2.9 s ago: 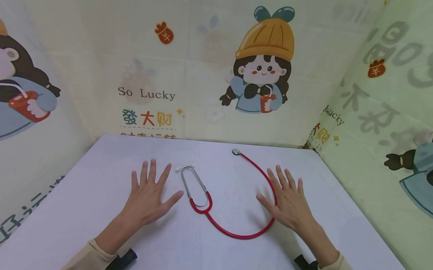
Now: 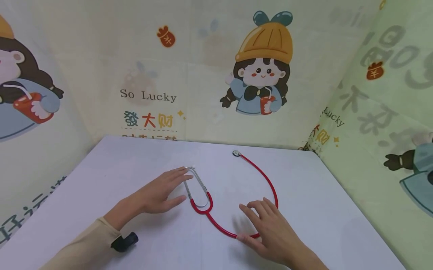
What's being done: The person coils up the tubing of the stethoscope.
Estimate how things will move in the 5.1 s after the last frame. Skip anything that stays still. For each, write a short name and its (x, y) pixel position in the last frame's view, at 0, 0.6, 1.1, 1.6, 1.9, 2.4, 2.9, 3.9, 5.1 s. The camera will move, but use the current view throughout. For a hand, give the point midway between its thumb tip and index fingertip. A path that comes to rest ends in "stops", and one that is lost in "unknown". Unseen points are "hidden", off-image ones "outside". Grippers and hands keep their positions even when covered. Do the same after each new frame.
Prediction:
red stethoscope: (208, 214) (208, 214) (208, 214) (208, 214) (207, 214) (208, 214) (211, 214) (213, 215) (224, 210)
right hand: (239, 224) (234, 238) (232, 248) (234, 254) (234, 255) (237, 255) (244, 254) (248, 234) (237, 215)

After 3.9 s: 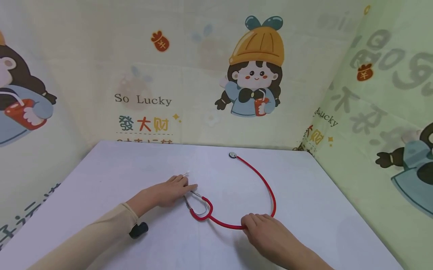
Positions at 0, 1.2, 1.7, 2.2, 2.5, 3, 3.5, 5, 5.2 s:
red stethoscope: (210, 217) (221, 212) (223, 213) (225, 215) (227, 218) (230, 223) (234, 227) (242, 208) (240, 200)
left hand: (186, 197) (186, 199) (191, 203) (194, 208) (195, 210) (199, 213) (206, 217) (216, 212) (215, 206)
right hand: (245, 235) (233, 216) (228, 210) (225, 203) (223, 200) (222, 197) (224, 199) (225, 212) (224, 211)

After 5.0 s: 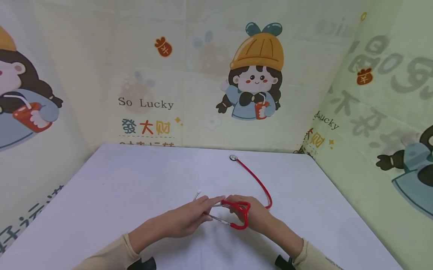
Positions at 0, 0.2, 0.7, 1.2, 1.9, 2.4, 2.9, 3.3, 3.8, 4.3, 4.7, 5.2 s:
red stethoscope: (242, 209) (240, 202) (235, 190) (232, 183) (229, 187) (230, 194) (222, 201) (225, 209) (235, 213) (239, 215) (241, 216) (240, 207)
left hand: (217, 213) (215, 208) (212, 200) (209, 194) (206, 198) (207, 205) (209, 211) (213, 216) (216, 221) (217, 217) (220, 221) (217, 214)
right hand: (226, 213) (225, 212) (220, 213) (219, 221) (221, 235) (223, 235) (223, 221) (224, 211) (226, 204) (226, 201) (224, 201) (227, 205)

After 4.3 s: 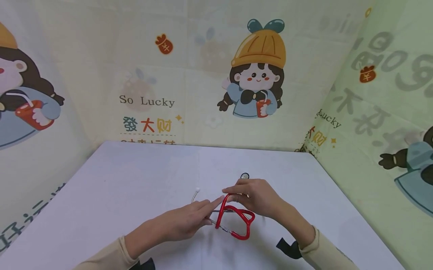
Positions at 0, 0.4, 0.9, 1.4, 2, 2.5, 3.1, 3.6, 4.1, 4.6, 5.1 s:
red stethoscope: (239, 213) (241, 214) (240, 205) (232, 183) (228, 179) (232, 185) (229, 182) (220, 182) (218, 187) (217, 195) (219, 208)
left hand: (217, 215) (220, 219) (218, 212) (210, 198) (207, 195) (210, 201) (209, 200) (203, 198) (202, 202) (203, 207) (207, 217)
right hand: (226, 199) (225, 199) (227, 204) (225, 202) (223, 203) (228, 207) (224, 212) (225, 226) (227, 222) (226, 213) (224, 205)

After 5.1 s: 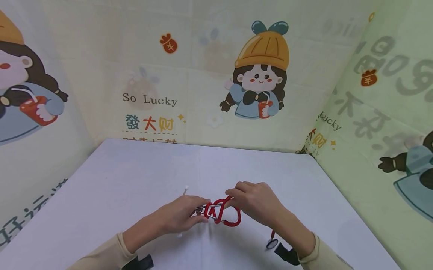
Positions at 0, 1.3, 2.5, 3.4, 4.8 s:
red stethoscope: (221, 208) (224, 218) (222, 209) (217, 190) (210, 193)
left hand: (209, 216) (216, 227) (216, 214) (210, 196) (204, 199)
right hand: (226, 205) (223, 204) (227, 204) (230, 208) (229, 222)

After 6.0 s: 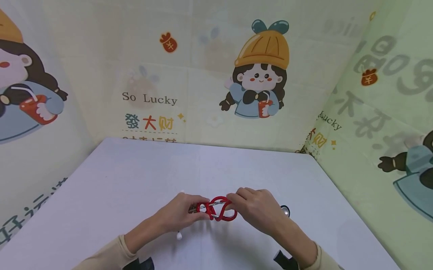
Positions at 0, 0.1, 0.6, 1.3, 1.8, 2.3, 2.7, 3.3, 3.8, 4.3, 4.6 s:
red stethoscope: (216, 208) (217, 211) (220, 217) (222, 230) (223, 226) (220, 216) (218, 201) (216, 196) (218, 198) (218, 202) (218, 203)
left hand: (210, 214) (211, 216) (215, 222) (216, 235) (215, 231) (215, 219) (214, 207) (211, 199) (214, 203) (215, 207) (214, 208)
right hand: (228, 208) (228, 208) (227, 207) (224, 210) (225, 213) (227, 217) (224, 215) (224, 224) (223, 228) (222, 236) (222, 237)

